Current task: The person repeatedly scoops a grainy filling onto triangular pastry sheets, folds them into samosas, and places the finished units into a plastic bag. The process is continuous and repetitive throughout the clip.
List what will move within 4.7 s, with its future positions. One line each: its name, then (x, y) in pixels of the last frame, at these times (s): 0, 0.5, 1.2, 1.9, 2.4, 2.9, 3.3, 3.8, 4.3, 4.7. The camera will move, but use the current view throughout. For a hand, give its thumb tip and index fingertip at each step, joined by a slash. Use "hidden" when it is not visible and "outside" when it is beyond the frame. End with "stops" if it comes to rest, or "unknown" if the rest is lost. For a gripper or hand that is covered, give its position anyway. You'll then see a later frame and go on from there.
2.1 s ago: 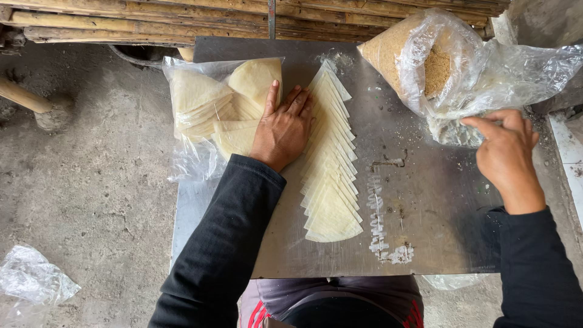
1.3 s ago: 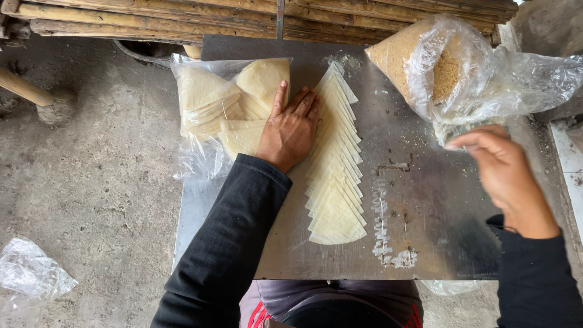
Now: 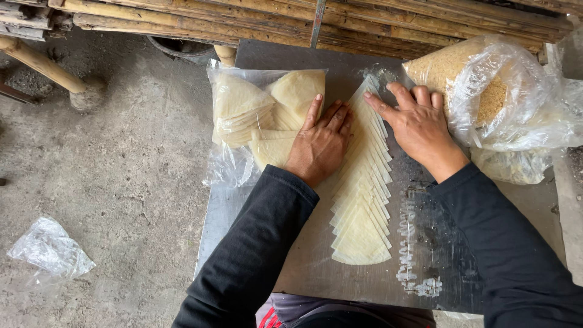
small stack of triangular pastry sheets: (362, 238) (362, 238) (362, 238) (362, 238) (362, 238) (359, 226) (359, 221) (358, 228) (364, 232) (367, 228)
left hand: (345, 137)/(348, 111) (343, 137)/(348, 111) (345, 136)/(348, 111) (359, 133)/(357, 103) (390, 149)/(402, 122) (353, 270)/(351, 245) (348, 252)/(347, 236) (345, 238)/(335, 225) (357, 233)/(344, 220) (371, 219)/(359, 200)
right hand: (404, 113)/(366, 98) (398, 89)/(368, 80) (395, 97)/(375, 81) (394, 224)/(387, 206) (367, 277)/(353, 264) (371, 249)/(371, 231) (365, 254)/(370, 231) (363, 278)/(358, 251) (442, 179)/(450, 162) (433, 178)/(444, 158)

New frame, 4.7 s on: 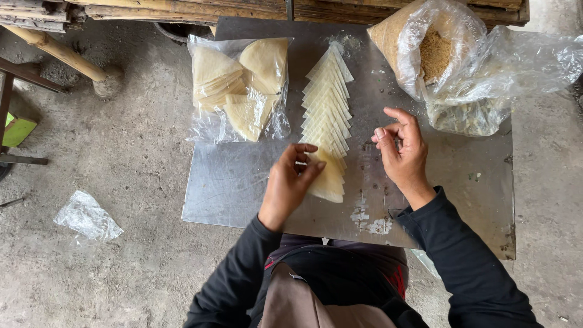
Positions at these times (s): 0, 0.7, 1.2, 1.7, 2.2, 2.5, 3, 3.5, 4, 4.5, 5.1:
small stack of triangular pastry sheets: (327, 178) (392, 101) (363, 132) (359, 132) (358, 130) (358, 131) (358, 131) (359, 132) (360, 128) (360, 120) (360, 120)
left hand: (322, 165)/(314, 151) (382, 81)/(380, 80) (349, 122)/(347, 111) (305, 185)/(303, 174) (287, 190)/(282, 181) (288, 191)/(284, 181) (289, 193)/(284, 181) stops
right hand: (379, 129)/(388, 110) (432, 106)/(445, 95) (391, 127)/(398, 110) (384, 106)/(369, 88) (377, 100)/(365, 80) (364, 97)/(356, 81) (356, 88)/(354, 84) (358, 95)/(354, 89) (364, 80)/(364, 76) (343, 164)/(343, 152) (365, 140)/(366, 138)

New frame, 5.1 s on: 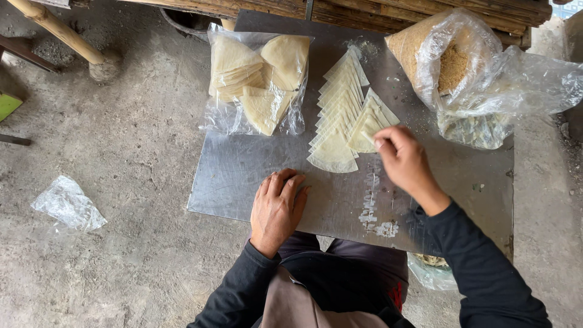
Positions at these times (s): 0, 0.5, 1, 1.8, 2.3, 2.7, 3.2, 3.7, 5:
triangular pastry sheet: (366, 138) (421, 119) (346, 169) (349, 179) (348, 179) (347, 178) (347, 178) (347, 178) (338, 187)
small white plastic spoon: (436, 99) (436, 99) (436, 99) (440, 94) (444, 90) (458, 66) (455, 75) (453, 83) (411, 146)
left hand: (306, 190)/(301, 176) (309, 193)/(307, 184) (324, 180)/(323, 170) (328, 186)/(324, 178) (328, 186)/(324, 178) (327, 184)/(323, 177) (327, 184)/(323, 178) (326, 184)/(322, 179) (316, 193)/(311, 185)
right hand: (378, 143)/(379, 142) (435, 104)/(435, 102) (343, 195)/(338, 180) (437, 93)/(444, 88) (448, 98)/(453, 91) (468, 82)/(469, 73) (477, 74)/(478, 62) (464, 88)/(462, 82) (429, 159)/(426, 150)

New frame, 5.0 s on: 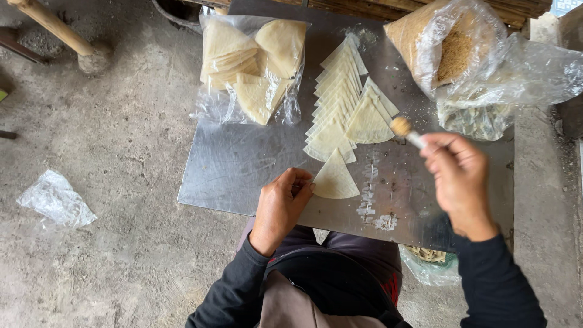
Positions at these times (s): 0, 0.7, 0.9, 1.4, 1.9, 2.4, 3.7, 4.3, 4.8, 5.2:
small white plastic spoon: (411, 135) (345, 179) (345, 180) (354, 176) (470, 74) (449, 79) stops
left hand: (312, 185)/(307, 176) (310, 185)/(305, 176) (310, 185)/(305, 177) (310, 185)/(305, 177) (312, 183)/(306, 179) (319, 189)/(311, 181) (326, 192)/(327, 172) (323, 199)/(328, 186) (323, 194)/(328, 182) (320, 200)/(330, 184)
right hand: (429, 149)/(426, 140) (367, 185)/(359, 176) (368, 185)/(359, 176) (375, 181)/(368, 176) (493, 83)/(487, 80) (447, 117)/(447, 101) (345, 190)/(347, 178) (340, 196)/(337, 181) (337, 205)/(337, 187) (343, 200)/(338, 190)

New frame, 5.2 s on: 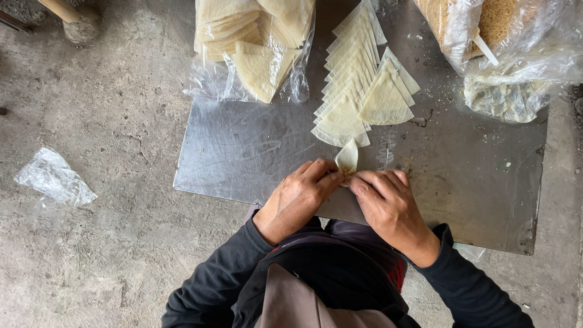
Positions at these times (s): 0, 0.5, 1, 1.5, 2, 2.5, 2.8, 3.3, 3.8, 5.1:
triangular pastry sheet: (347, 163) (348, 164) (348, 161) (348, 163) (349, 162) (348, 161) (348, 160) (347, 160) (348, 155) (347, 150)
left hand: (331, 189)/(342, 172) (336, 176)/(339, 168) (334, 183)/(341, 171) (329, 179)/(333, 171) (335, 168)/(334, 162) (338, 180)/(335, 168) (338, 171)/(334, 165) (338, 165)/(335, 159) (340, 168)/(334, 161) (337, 156)/(333, 149)
right hand: (356, 188)/(350, 178) (357, 179)/(356, 168) (354, 192)/(352, 181) (346, 191)/(353, 176) (348, 184)/(347, 172) (349, 181)/(349, 169) (349, 181)/(349, 169) (349, 178)/(349, 159) (349, 174)/(347, 162) (355, 167)/(355, 145)

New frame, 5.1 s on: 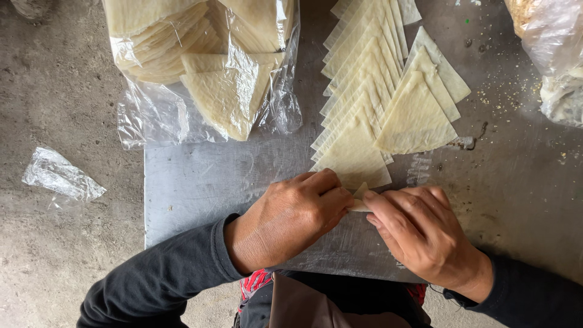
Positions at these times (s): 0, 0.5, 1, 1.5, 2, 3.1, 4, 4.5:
triangular pastry sheet: (360, 200) (358, 205) (362, 197) (377, 193) outside hidden hidden hidden
triangular pastry sheet: (414, 118) (414, 118) (414, 118) (414, 118) (414, 118) (414, 118) (396, 104) (369, 179)
left hand: (345, 213)/(339, 204) (344, 216)/(333, 208) (336, 207)/(345, 191) (359, 218)/(349, 188) (341, 164)/(331, 160) (324, 190)/(317, 171) (329, 173)/(329, 154) (346, 203)/(342, 166)
right hand: (371, 217)/(370, 194) (365, 220)/(366, 201) (363, 222)/(374, 182) (378, 201)/(389, 178) outside outside (410, 120)/(406, 111) (372, 228)/(362, 216)

